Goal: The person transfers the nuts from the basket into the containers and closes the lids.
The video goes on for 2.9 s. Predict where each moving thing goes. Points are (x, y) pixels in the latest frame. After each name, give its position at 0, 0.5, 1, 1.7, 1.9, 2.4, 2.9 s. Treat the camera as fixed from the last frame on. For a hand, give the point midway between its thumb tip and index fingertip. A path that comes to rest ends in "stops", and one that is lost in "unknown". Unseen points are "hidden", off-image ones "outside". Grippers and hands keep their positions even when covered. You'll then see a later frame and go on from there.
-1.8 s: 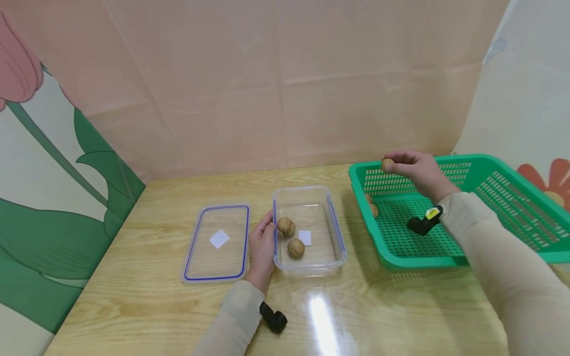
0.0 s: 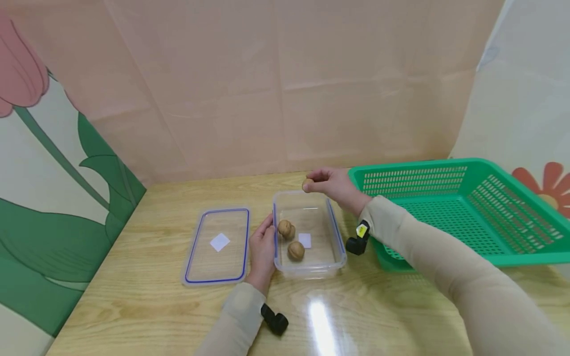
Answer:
small brown walnut: (307, 184) (296, 189) (290, 202) (288, 210) (287, 210) stops
right hand: (316, 181) (304, 187) (298, 199) (296, 207) stops

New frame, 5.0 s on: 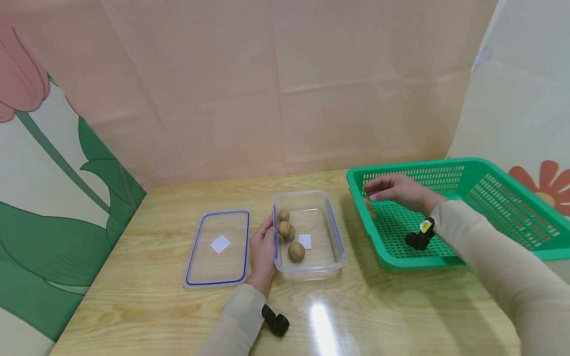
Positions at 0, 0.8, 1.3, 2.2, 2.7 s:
round brown walnut: (372, 214) (372, 214) (373, 213) (370, 191) (359, 178)

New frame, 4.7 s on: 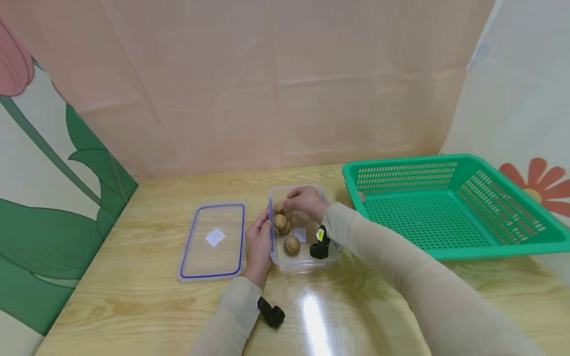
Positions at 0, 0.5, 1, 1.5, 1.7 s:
right hand: (296, 202) (297, 204) (297, 206) (295, 190) (298, 180)

